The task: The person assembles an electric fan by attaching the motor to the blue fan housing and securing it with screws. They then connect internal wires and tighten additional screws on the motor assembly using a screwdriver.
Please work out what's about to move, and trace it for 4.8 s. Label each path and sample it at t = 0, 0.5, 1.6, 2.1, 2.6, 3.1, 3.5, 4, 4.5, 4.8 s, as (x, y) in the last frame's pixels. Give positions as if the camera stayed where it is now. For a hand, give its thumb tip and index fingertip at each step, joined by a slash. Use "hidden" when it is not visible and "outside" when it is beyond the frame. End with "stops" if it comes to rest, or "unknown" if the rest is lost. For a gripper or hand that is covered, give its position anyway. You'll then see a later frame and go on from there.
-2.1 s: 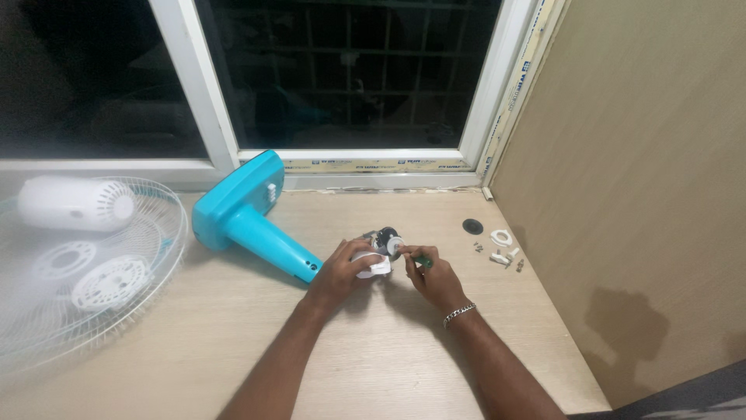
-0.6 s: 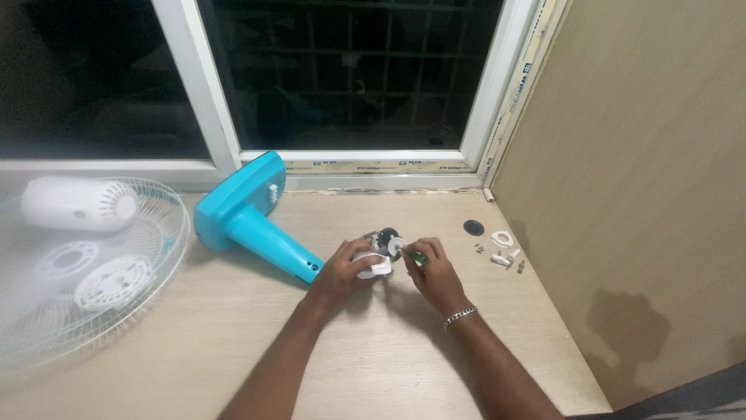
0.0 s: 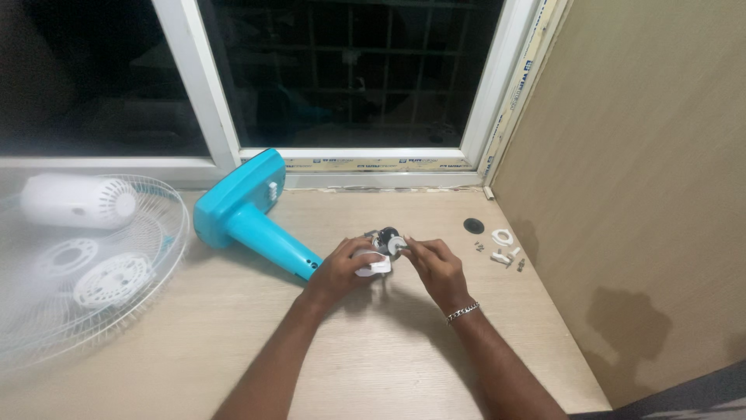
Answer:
green-handled screwdriver: (413, 250) (416, 252) (413, 251) (412, 253) (410, 251) (410, 253) (409, 252) (408, 252) (424, 250) (429, 249)
right hand: (405, 255)/(406, 238) (400, 264)/(402, 250) (404, 261)/(403, 247) (405, 260)/(408, 248) (403, 262)/(399, 249) (407, 262)/(404, 247) (403, 264)/(400, 247) (402, 265)/(398, 253) (411, 253)/(418, 242) (422, 249)/(430, 242)

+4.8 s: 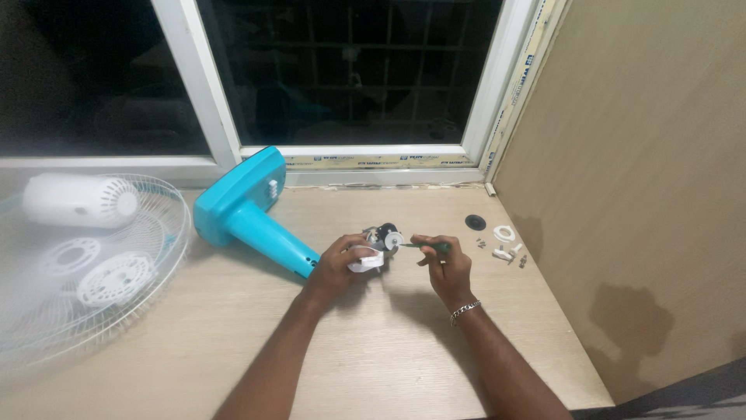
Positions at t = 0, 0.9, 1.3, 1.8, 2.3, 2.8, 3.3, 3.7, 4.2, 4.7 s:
green-handled screwdriver: (430, 246) (423, 252) (421, 253) stops
right hand: (423, 246)/(431, 240) (412, 256)/(419, 246) (410, 257)/(417, 248) (405, 261)/(411, 245) (404, 260)/(407, 249) (415, 258)/(413, 250) (414, 262)/(414, 250) (415, 261)/(416, 248) (416, 261)/(417, 253) (413, 263)/(411, 254)

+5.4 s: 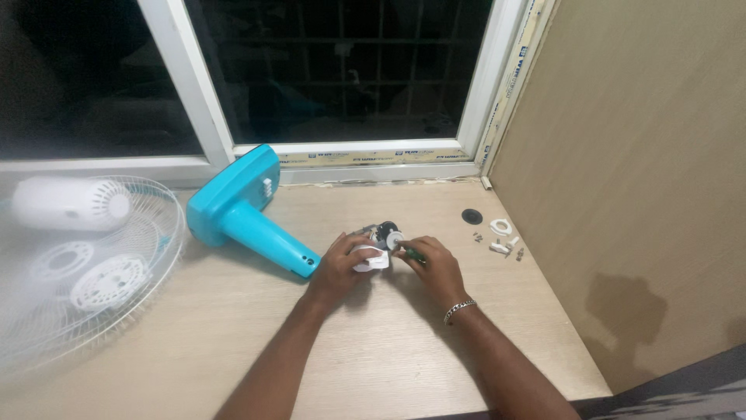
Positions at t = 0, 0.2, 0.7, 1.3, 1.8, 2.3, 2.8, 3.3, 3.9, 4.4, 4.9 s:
green-handled screwdriver: (410, 252) (410, 252) (414, 251) (464, 231) (475, 237) (479, 227) (413, 257) (422, 252) (428, 246) (438, 238) (411, 258)
left hand: (377, 270)/(379, 253) (375, 271)/(378, 255) (373, 272)/(382, 257) (370, 272)/(381, 256) (370, 273)/(380, 258) (367, 272)/(378, 258) (361, 280)/(375, 263) (356, 275)/(370, 268) (338, 264)/(351, 253) (348, 262)/(352, 246) (390, 281)/(387, 233)
right hand: (401, 258)/(401, 244) (403, 257)/(402, 248) (403, 254)/(407, 243) (452, 233)/(449, 222) (468, 240)/(468, 235) (469, 235)/(470, 223) (399, 270)/(404, 224) (406, 260)/(405, 236) (416, 246)/(415, 242) (434, 242)/(421, 236) (391, 267)/(401, 233)

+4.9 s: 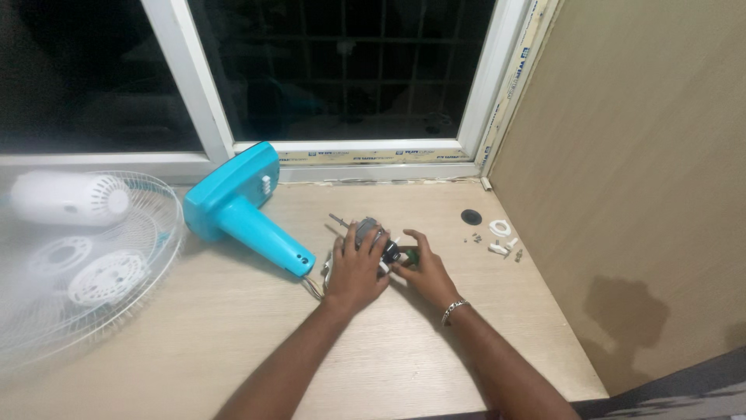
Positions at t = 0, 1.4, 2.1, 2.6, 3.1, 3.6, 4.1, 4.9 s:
fan motor assembly: (371, 243) (357, 233) (368, 243) (357, 235) (364, 237) (365, 239) stops
green-handled screwdriver: (409, 255) (418, 240) (407, 223) (395, 244) (388, 249) (384, 250) (379, 246) (374, 248)
left hand: (388, 279)/(385, 231) (371, 252)/(343, 215) (348, 251)/(356, 224) (368, 254)/(342, 220) (348, 252)/(349, 223) (360, 257)/(352, 226) stops
right hand: (389, 264)/(399, 231) (444, 228)/(425, 241) (397, 224)/(400, 217) (380, 245)/(395, 237) (370, 250)/(384, 243) (367, 254)/(387, 246) (366, 253)/(377, 245) (371, 253)/(365, 245)

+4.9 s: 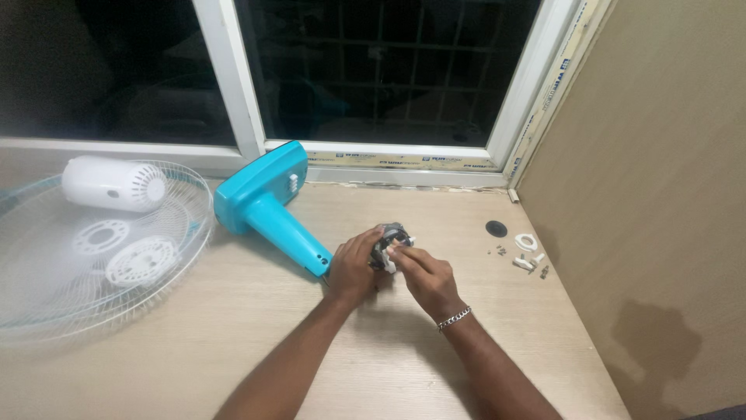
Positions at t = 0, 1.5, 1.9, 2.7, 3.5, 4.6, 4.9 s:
right hand: (396, 257)/(390, 249) (388, 265)/(390, 250) (394, 262)/(399, 251) (398, 258)/(399, 242) (386, 271)/(391, 260) (398, 262)/(400, 247) (391, 269)/(398, 260)

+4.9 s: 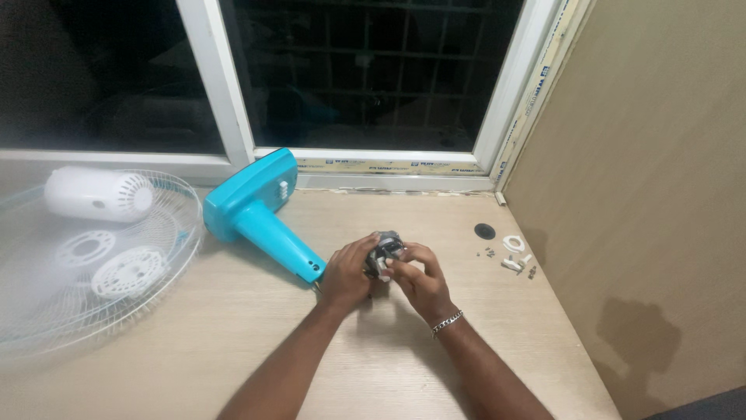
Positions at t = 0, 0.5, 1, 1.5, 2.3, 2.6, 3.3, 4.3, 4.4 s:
right hand: (383, 274)/(389, 265) (391, 274)/(394, 263) (387, 276)/(394, 266) (389, 273)/(396, 260) (397, 265)/(398, 251) (389, 269)/(395, 257) (399, 270)/(399, 259) (395, 261)/(406, 252) (388, 262)/(402, 247)

